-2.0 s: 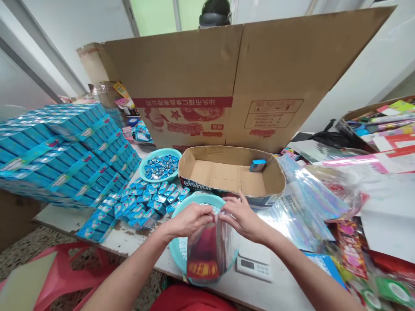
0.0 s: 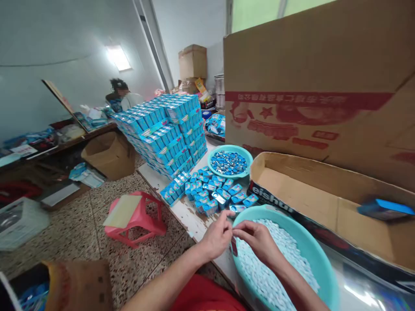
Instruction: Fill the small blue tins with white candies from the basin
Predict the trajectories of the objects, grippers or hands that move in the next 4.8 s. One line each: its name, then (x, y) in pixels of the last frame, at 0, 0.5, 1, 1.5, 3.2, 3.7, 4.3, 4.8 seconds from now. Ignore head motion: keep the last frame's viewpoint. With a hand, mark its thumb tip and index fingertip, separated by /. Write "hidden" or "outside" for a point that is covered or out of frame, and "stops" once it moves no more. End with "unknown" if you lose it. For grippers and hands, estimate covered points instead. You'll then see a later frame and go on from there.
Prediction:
holographic sticker sheet: hidden hidden hidden hidden outside outside outside (282, 218)
small holographic sticker strip: (233, 243) (172, 190) (166, 182) (171, 183) hidden hidden hidden hidden
left hand: (233, 230)/(235, 215) (171, 191)/(172, 197) (162, 180)/(162, 184) (168, 180)/(170, 182) unknown
right hand: (231, 228)/(233, 233) (173, 186)/(176, 190) (167, 180)/(174, 184) (174, 184)/(173, 187) unknown

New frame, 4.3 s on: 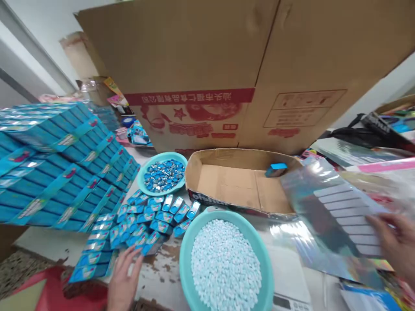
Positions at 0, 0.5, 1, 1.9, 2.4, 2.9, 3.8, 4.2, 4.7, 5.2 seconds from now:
holographic sticker sheet: (334, 207) (212, 243) (203, 204) (204, 200) (209, 196) stops
small holographic sticker strip: hidden hidden hidden hidden (162, 208) (71, 267) (80, 266) (82, 264) (89, 261) (89, 261)
left hand: (143, 255)/(141, 250) (174, 211)/(180, 197) (180, 190)/(183, 194) (182, 185)/(183, 186) (159, 211)/(162, 213) (61, 269)/(60, 276) (74, 261)/(75, 268) (84, 269)/(83, 274) (80, 268)/(91, 262) (169, 184)/(172, 176)
right hand: (369, 219)/(372, 223) (216, 207)/(221, 214) (204, 181)/(201, 180) (186, 188)/(187, 192) (159, 207)/(165, 207) (72, 264)/(83, 262) (83, 261)/(88, 267) (88, 259)/(94, 262) (96, 260)/(96, 259) (177, 182)/(178, 175)

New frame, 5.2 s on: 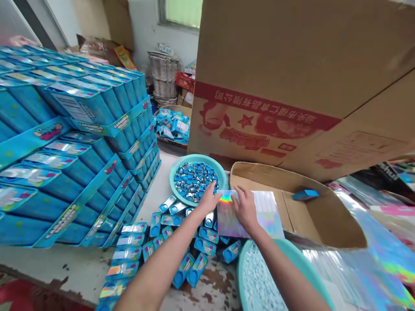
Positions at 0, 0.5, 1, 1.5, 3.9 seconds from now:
small holographic sticker strip: hidden hidden (224, 219) outside hidden
blue display tray of tins: (123, 263) (123, 263) (123, 263) (123, 263) outside
left hand: (219, 196)/(218, 185) (222, 193)/(223, 193) (226, 216)/(223, 205) outside unknown
right hand: (233, 196)/(232, 187) (230, 198)/(228, 197) (235, 221)/(236, 223) outside outside/(25, 169)

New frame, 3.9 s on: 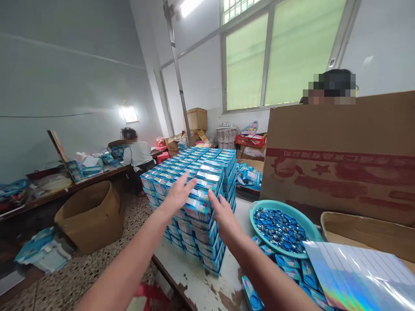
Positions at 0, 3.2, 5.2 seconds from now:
blue display tray of tins: (202, 192) (215, 191) (215, 191)
bunch of small blue tins: (279, 276) (279, 276) (278, 288)

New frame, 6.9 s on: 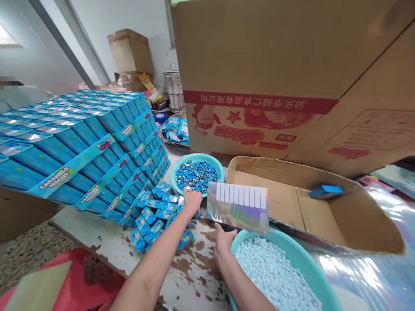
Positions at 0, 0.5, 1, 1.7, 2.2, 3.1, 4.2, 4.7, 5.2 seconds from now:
holographic sticker sheet: (238, 206) (238, 206) (228, 199) outside outside hidden outside stops
small blue tin: (326, 192) (326, 192) (326, 192) (326, 192) (326, 192) hidden outside (314, 308) (312, 300)
handful of white candies: hidden hidden hidden hidden hidden hidden (300, 292) outside outside
left hand: (202, 197)/(201, 200) (192, 214)/(192, 210) (218, 187)/(216, 177) (263, 236)/(263, 223) (260, 270)/(248, 252) (291, 292)/(277, 267) (294, 264)/(296, 273) (328, 275)/(318, 279) (327, 271)/(314, 268)

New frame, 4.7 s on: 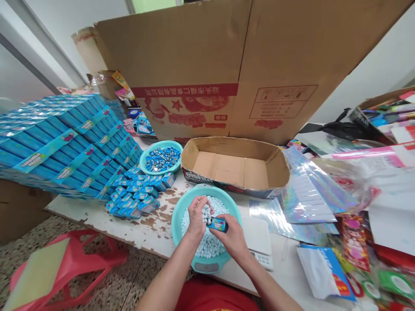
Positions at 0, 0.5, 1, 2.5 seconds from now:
small blue tin: (218, 225) (216, 220) (217, 218) (235, 216)
left hand: (206, 196)/(205, 201) (203, 193)/(203, 196) (202, 189)/(204, 193) (222, 213)/(219, 206)
right hand: (213, 228)/(216, 219) (208, 223)/(211, 214) (210, 218)/(214, 209) (228, 213)/(234, 206)

